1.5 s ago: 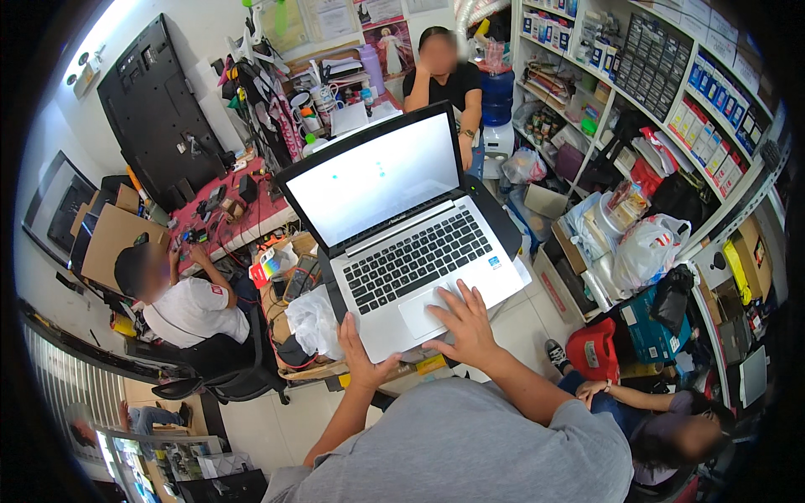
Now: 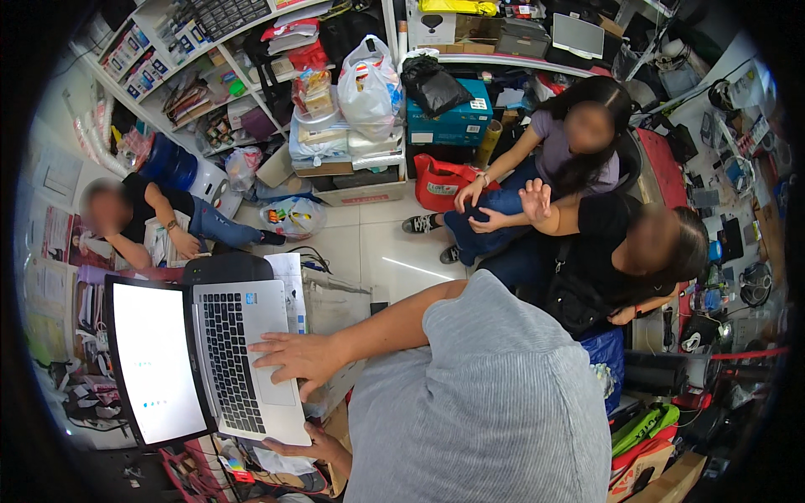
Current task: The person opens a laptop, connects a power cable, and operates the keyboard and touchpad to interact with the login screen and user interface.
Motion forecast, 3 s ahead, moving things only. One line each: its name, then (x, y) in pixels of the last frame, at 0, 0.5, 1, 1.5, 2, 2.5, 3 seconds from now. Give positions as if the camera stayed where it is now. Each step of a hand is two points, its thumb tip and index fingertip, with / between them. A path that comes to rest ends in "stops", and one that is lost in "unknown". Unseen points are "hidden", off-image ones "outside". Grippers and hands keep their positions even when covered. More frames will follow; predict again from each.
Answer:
left hand: (305, 424)/(264, 441) (303, 422)/(264, 440) (301, 422)/(263, 440) (303, 421)/(264, 439) (324, 410)/(277, 434) stops

